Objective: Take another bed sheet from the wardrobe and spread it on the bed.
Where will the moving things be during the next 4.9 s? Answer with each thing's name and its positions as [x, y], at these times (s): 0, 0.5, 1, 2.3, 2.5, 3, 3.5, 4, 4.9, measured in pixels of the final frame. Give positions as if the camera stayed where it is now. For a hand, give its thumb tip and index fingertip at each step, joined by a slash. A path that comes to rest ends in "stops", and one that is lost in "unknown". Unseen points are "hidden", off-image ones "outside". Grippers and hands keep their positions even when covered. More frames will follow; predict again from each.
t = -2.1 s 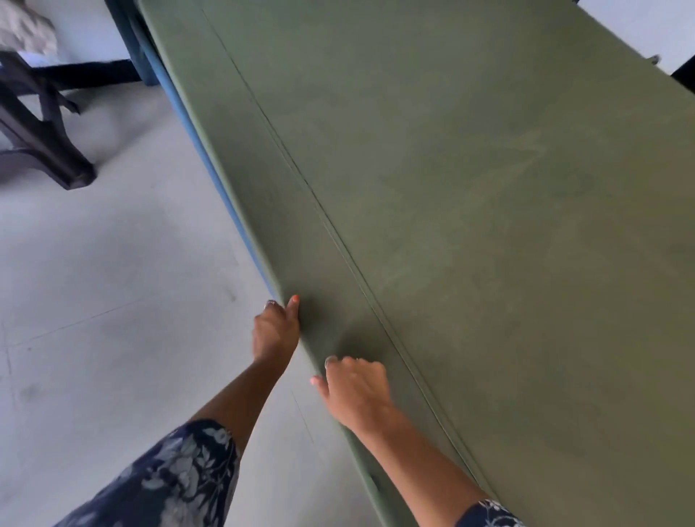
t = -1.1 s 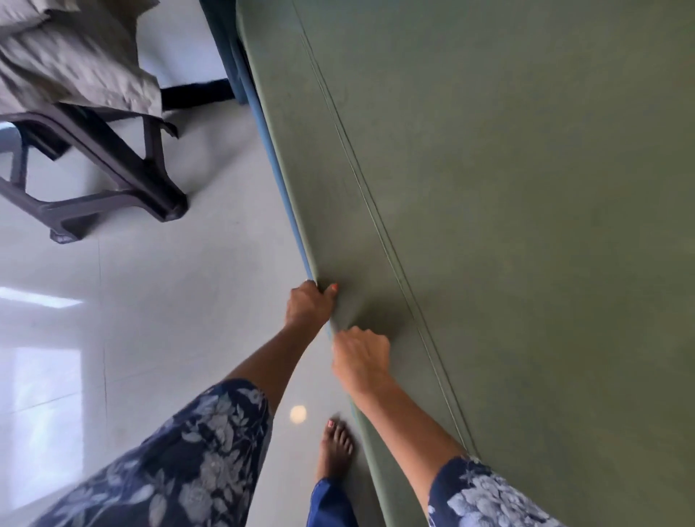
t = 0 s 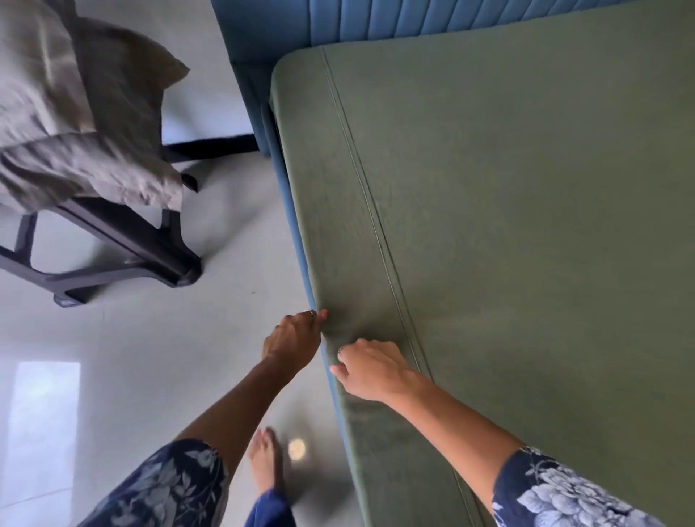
green bed sheet: [510, 261] [443, 154] [415, 100] [405, 21] [408, 18] [440, 10] [507, 47] [529, 60] [496, 101]
left hand: [323, 308]/[314, 337] [297, 184]/[295, 198] [287, 123]/[278, 141] [272, 78]/[267, 91] [283, 63]/[276, 75] [263, 73]/[262, 77] [307, 62]/[304, 56] [375, 59]/[381, 45] [423, 68]/[425, 54]
right hand: [336, 357]/[347, 358] [304, 259]/[310, 258] [280, 162]/[297, 169] [269, 98]/[267, 102] [274, 62]/[281, 72] [263, 79]/[278, 72] [394, 110]/[418, 130] [381, 115]/[393, 107] [549, 90]/[583, 97]

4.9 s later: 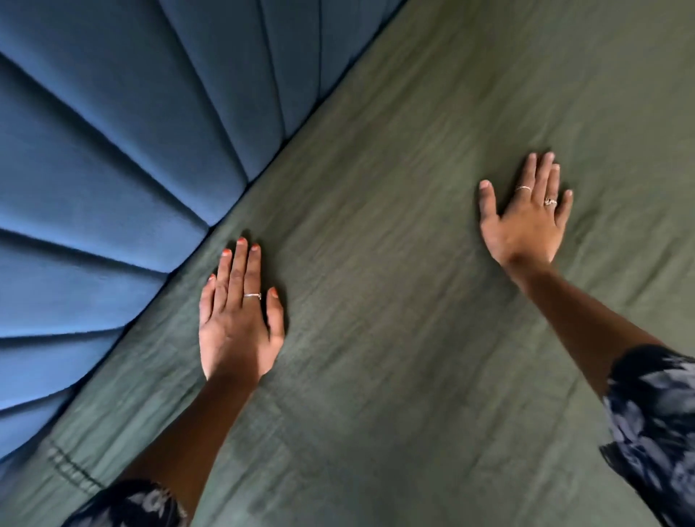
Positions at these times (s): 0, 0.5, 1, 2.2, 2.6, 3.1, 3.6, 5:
green bed sheet: [434, 283] [424, 254] [511, 381] outside outside outside hidden hidden
left hand: [268, 291]/[246, 250] [267, 290]/[247, 250] [256, 304]/[252, 261] outside outside outside unknown
right hand: [488, 188]/[538, 163] [487, 186]/[538, 159] [306, 400]/[329, 341] outside outside outside unknown

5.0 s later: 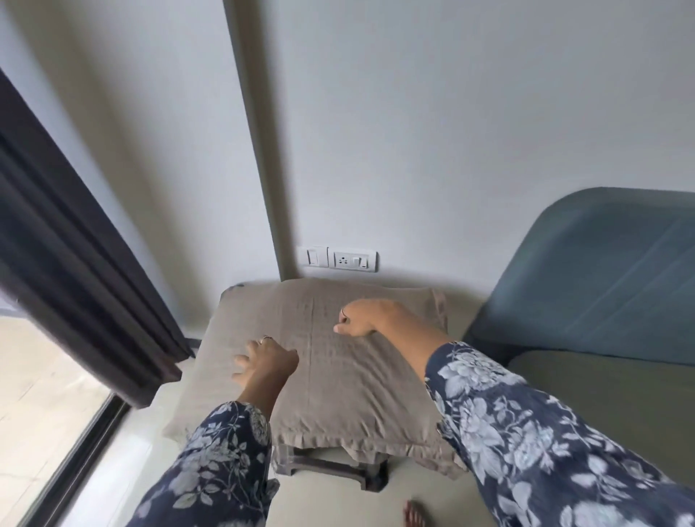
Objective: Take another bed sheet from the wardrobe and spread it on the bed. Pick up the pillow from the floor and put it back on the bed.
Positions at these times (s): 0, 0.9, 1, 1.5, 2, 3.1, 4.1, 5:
taupe pillow: [320, 364] [337, 345] [340, 348] [345, 352] [403, 393] outside outside outside
left hand: [288, 352]/[264, 347] [314, 357]/[263, 394] [312, 358]/[262, 396] [290, 364]/[278, 408] [277, 336]/[265, 358] outside [673, 430]/[681, 415] [668, 382]/[667, 353]
right hand: [336, 328]/[348, 325] [337, 292]/[339, 280] [336, 290]/[339, 279] [326, 272]/[340, 278] [403, 247]/[424, 255] outside outside outside

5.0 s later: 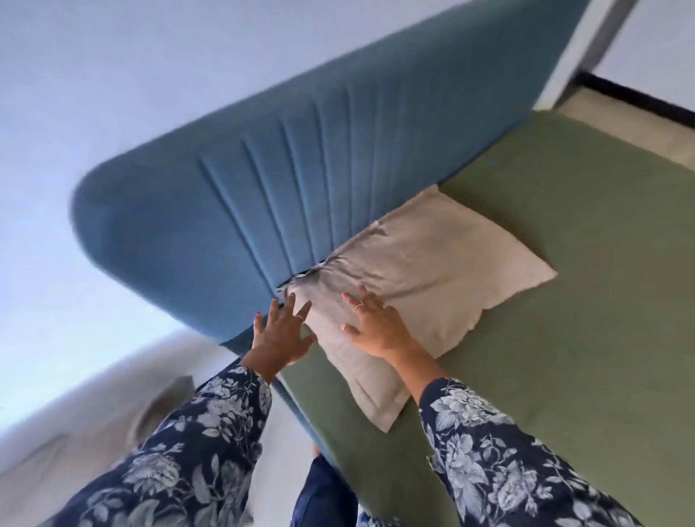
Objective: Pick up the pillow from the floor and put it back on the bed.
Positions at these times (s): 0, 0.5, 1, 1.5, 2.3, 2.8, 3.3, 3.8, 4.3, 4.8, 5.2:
taupe pillow: [71, 462] [71, 462] [71, 462] outside outside hidden hidden hidden hidden hidden hidden
left hand: [316, 333]/[309, 297] outside/[8, 507] outside outside outside unknown
right hand: [344, 323]/[346, 288] [119, 442]/[104, 402] outside outside outside unknown

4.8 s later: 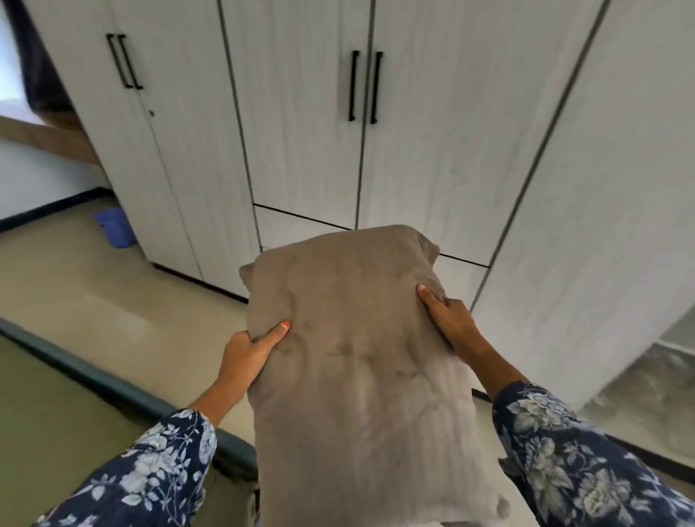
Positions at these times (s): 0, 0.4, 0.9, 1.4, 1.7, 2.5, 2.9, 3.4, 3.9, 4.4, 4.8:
taupe pillow: [358, 380] [297, 312] [244, 259] [166, 224] [105, 210] [7, 168] outside outside outside outside outside
left hand: [290, 321]/[274, 339] [230, 264]/[218, 282] [173, 227]/[163, 247] [91, 203]/[92, 222] [16, 185]/[20, 207] outside outside outside outside outside outside
right hand: [420, 283]/[426, 302] [325, 224]/[335, 239] [241, 185]/[251, 201] [153, 163]/[162, 177] [89, 149]/[102, 164] outside/[3, 132] outside outside outside outside outside

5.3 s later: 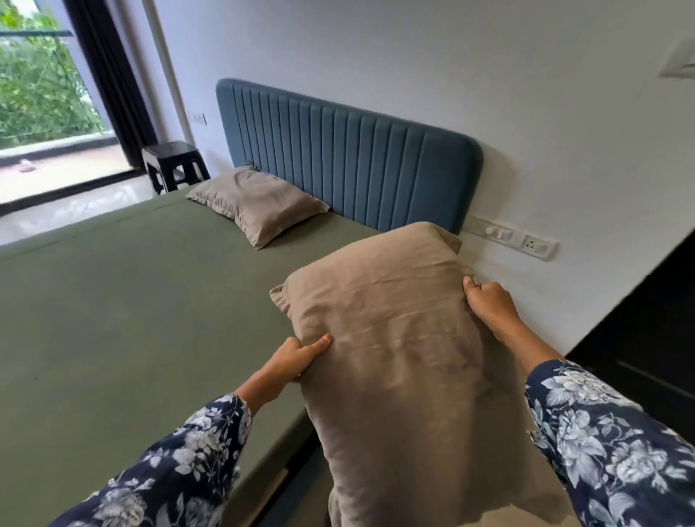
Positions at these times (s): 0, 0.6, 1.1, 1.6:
taupe pillow: [413, 380] [380, 244] [363, 225] [357, 244]
left hand: [330, 333]/[318, 349] [339, 233]/[334, 244] [329, 221]/[327, 232] [354, 260]/[341, 250]
right hand: [467, 276]/[465, 302] [402, 193]/[404, 208] [367, 190]/[371, 201] [358, 232]/[358, 225]

